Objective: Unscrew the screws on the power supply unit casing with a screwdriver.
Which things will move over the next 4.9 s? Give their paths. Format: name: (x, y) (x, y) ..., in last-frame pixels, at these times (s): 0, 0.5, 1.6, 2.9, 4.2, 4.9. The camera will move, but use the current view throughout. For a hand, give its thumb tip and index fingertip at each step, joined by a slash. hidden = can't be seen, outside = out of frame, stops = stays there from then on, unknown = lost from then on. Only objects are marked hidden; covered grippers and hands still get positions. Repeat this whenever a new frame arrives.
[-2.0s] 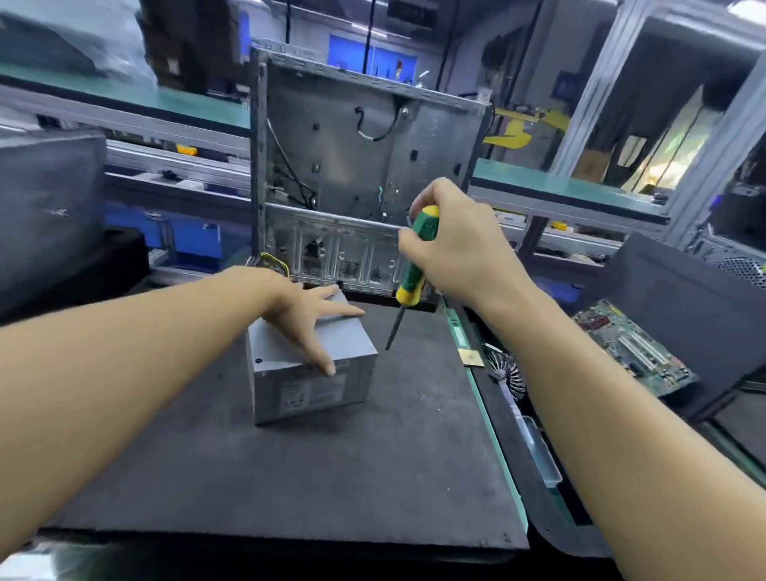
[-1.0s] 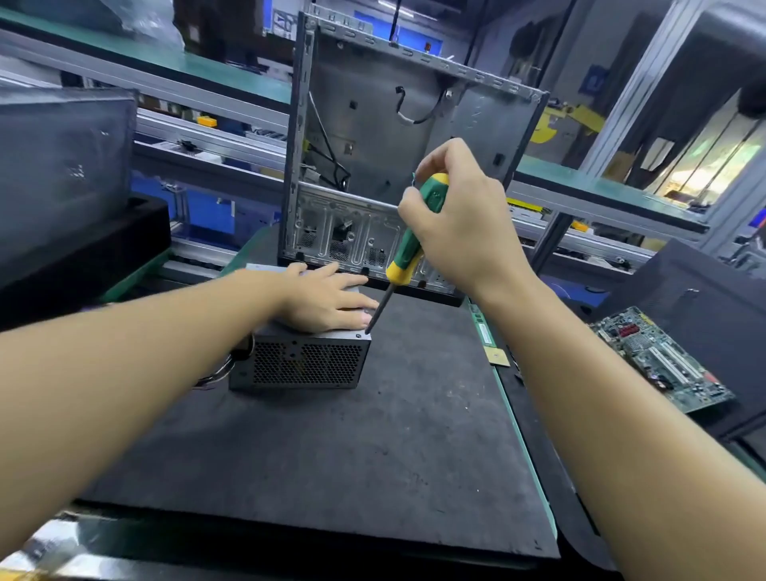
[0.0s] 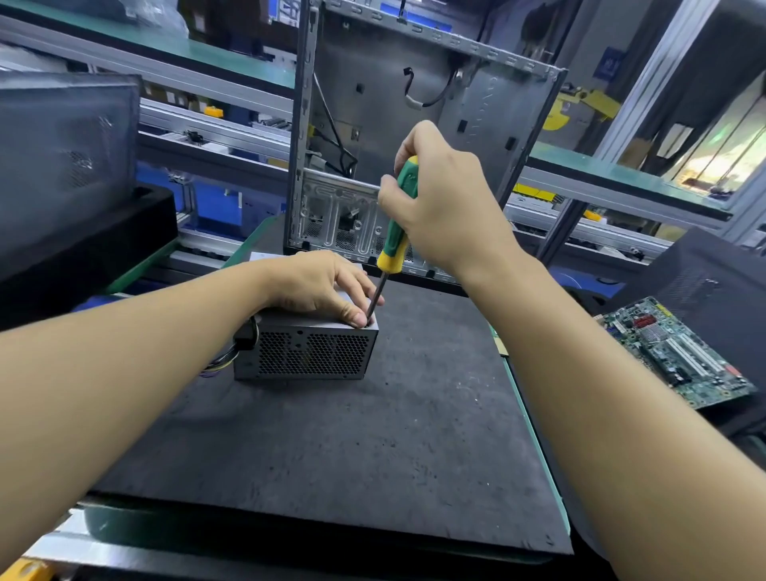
green and yellow screwdriver: (395, 240) (387, 240) (374, 235) (388, 232) stops
left hand: (370, 327)/(373, 323) (364, 322)/(378, 318) (366, 326)/(376, 321) (358, 292)/(379, 291) (375, 319)/(382, 312) (374, 314)/(381, 308)
right hand: (385, 170)/(401, 166) (365, 169)/(393, 165) (367, 168)/(362, 166) (399, 164)/(373, 159) (402, 185)/(382, 156) (392, 174)/(378, 158)

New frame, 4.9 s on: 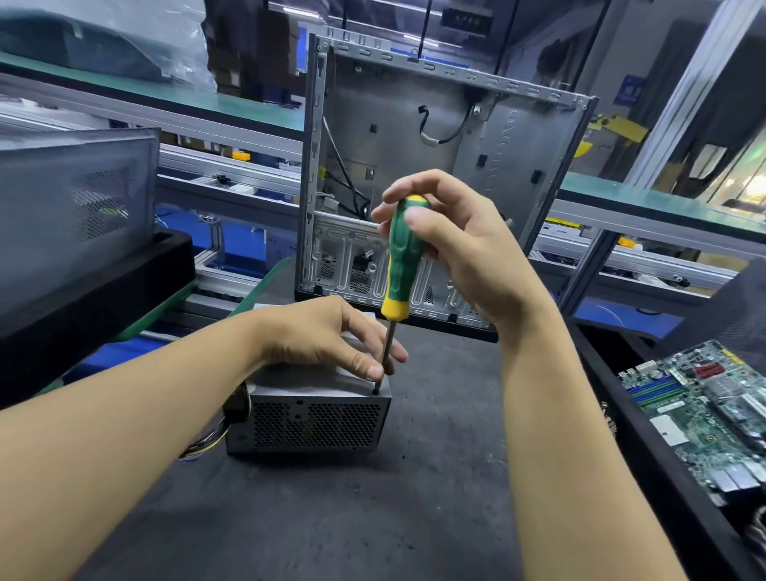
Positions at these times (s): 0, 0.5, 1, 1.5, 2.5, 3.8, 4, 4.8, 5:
left hand: (386, 379)/(394, 372) (385, 374)/(394, 368) (386, 376)/(403, 362) (386, 376)/(394, 363) (378, 378)/(383, 366) (382, 373)/(396, 365) (377, 378)/(380, 369) (380, 378)/(374, 366) (384, 371)/(396, 363)
right hand: (403, 221)/(387, 204) (407, 222)/(385, 198) (407, 218)/(384, 205) (390, 223)/(382, 205) (400, 215)/(390, 199) (410, 219)/(385, 199) (389, 203)/(376, 213) (406, 223)/(393, 192) (397, 214)/(382, 208)

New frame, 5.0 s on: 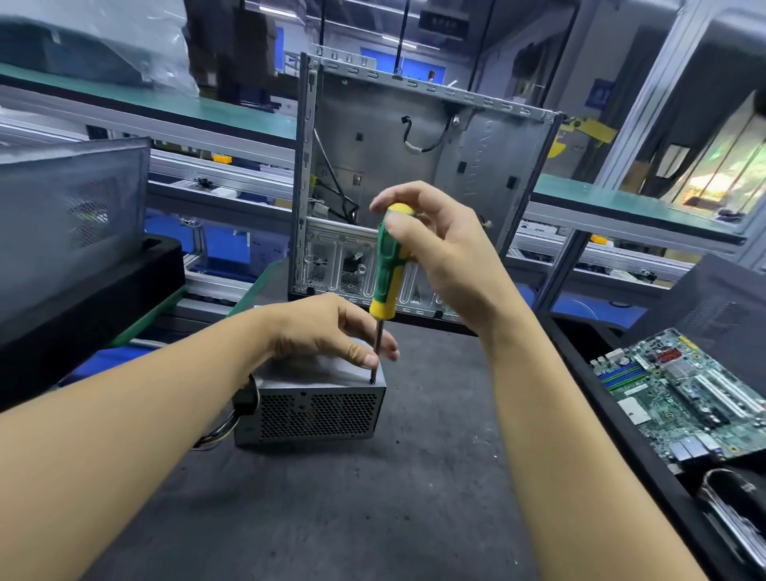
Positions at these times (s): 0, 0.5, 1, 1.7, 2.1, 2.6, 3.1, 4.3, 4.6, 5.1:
left hand: (379, 363)/(389, 356) (378, 363)/(377, 354) (371, 369)/(367, 358) (379, 372)/(376, 362) (375, 371)/(379, 361) (374, 371)/(381, 365) (379, 368)/(389, 359) (378, 373)/(376, 366) (378, 381)/(390, 361) (374, 378)/(369, 373)
right hand: (389, 223)/(375, 217) (372, 218)/(371, 212) (364, 224)/(370, 212) (366, 222)/(363, 205) (381, 215)/(381, 216) (389, 209)/(375, 202) (398, 207)/(380, 205) (375, 215)/(374, 205) (374, 219)/(372, 205) (403, 225)/(390, 196)

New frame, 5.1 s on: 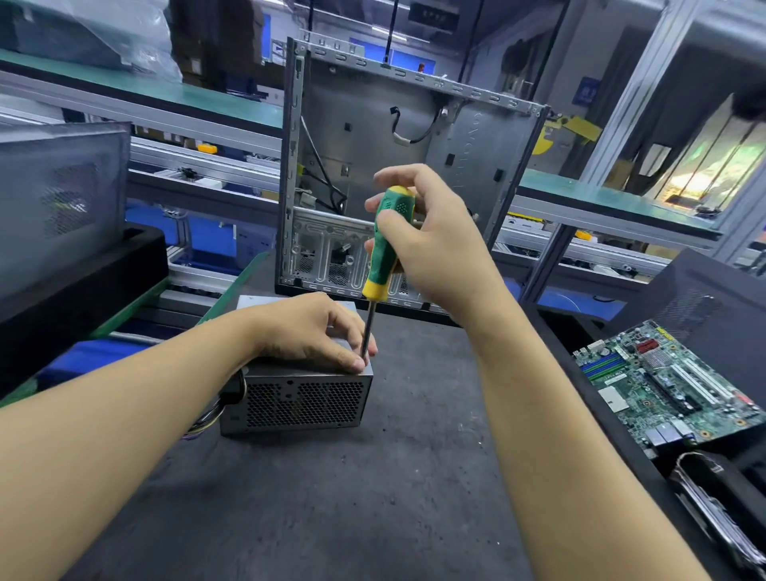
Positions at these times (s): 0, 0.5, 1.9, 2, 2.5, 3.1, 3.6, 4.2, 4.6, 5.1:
green and yellow screwdriver: (381, 268) (388, 262) (444, 396) (450, 408) (449, 405) (448, 403) (452, 404) (442, 405) (439, 407) (426, 414)
grey metal power supply unit with cables: (298, 376) (298, 376) (318, 356) (318, 356) (318, 356) (318, 356) (301, 375) (339, 373) (343, 373) (345, 363)
left hand: (361, 367)/(357, 362) (359, 369)/(364, 366) (490, 353)/(506, 348) (524, 369)/(542, 363) (587, 415)/(621, 413) (483, 329)/(515, 332) (330, 404)/(354, 306) (414, 362)/(364, 296) (400, 371)/(359, 307) (347, 277)/(316, 290)
right hand: (391, 213)/(377, 183) (403, 204)/(394, 179) (452, 349)/(433, 336) (472, 362)/(454, 347) unknown

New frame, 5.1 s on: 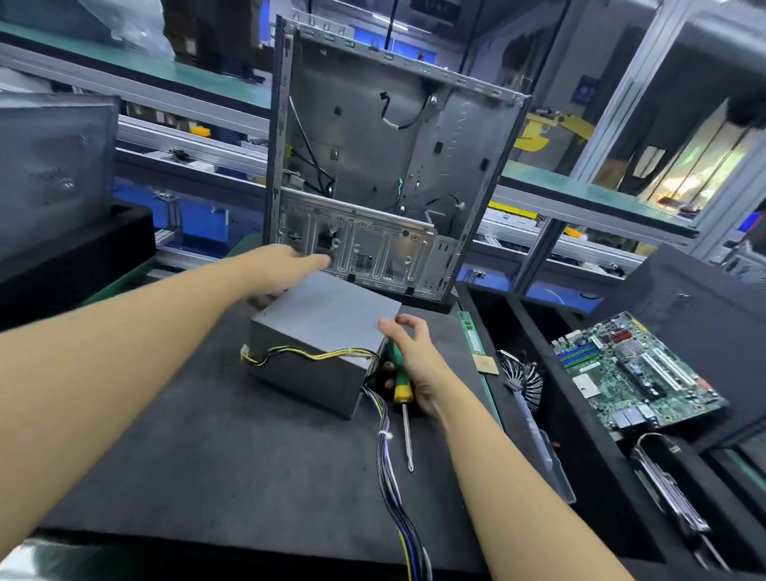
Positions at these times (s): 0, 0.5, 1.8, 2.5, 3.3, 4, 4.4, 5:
green and yellow screwdriver: (403, 392) (416, 396) (490, 383) (433, 373) (478, 202) (502, 213) (464, 223) (463, 221)
grey metal power supply unit with cables: (324, 338) (344, 343) (388, 332) (344, 351) stops
left hand: (331, 257)/(301, 270) (325, 261)/(328, 311) (359, 266)/(381, 256) (296, 277)/(317, 275) (421, 328)/(432, 327) (438, 274)/(443, 311) (417, 260)/(426, 282) (417, 300)/(423, 298)
right hand: (378, 319)/(393, 321) (396, 327)/(386, 336) (447, 330)/(452, 342) (399, 327)/(405, 337) (493, 80)/(495, 108) (540, 88)/(537, 118) (498, 117)/(496, 143) (492, 115)/(488, 141)

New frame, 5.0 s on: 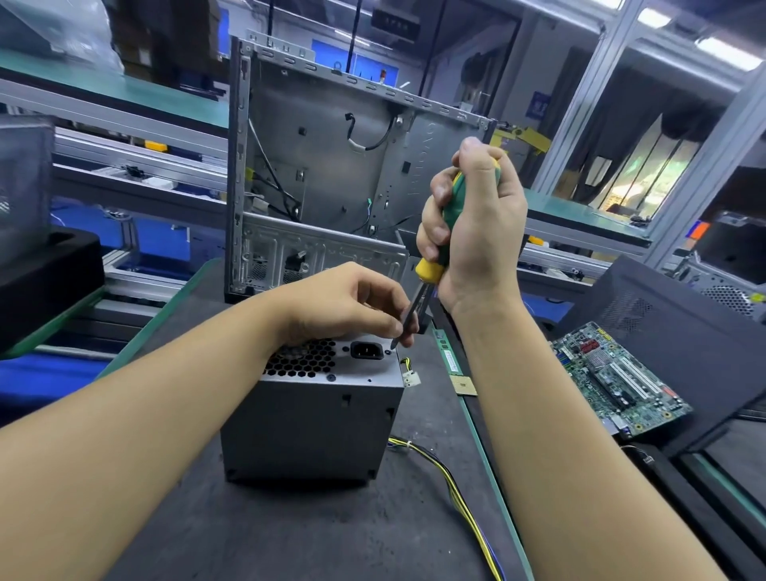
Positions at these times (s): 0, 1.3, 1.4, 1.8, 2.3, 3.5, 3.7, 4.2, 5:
green and yellow screwdriver: (436, 254) (411, 252) stops
left hand: (392, 333)/(398, 332) (389, 340)/(387, 335) (391, 338)/(390, 335) (389, 330)/(402, 337) (405, 330)/(397, 337) (373, 311)/(372, 332) (379, 313)/(399, 335) (411, 323)/(418, 325) (405, 331)/(417, 321)
right hand: (460, 147)/(458, 173) (417, 151)/(406, 167) (417, 158)/(395, 166) (417, 138)/(432, 169) (448, 125)/(435, 163) (407, 142)/(427, 171) (433, 153)/(433, 174) (425, 142)/(437, 155) (400, 139)/(415, 165)

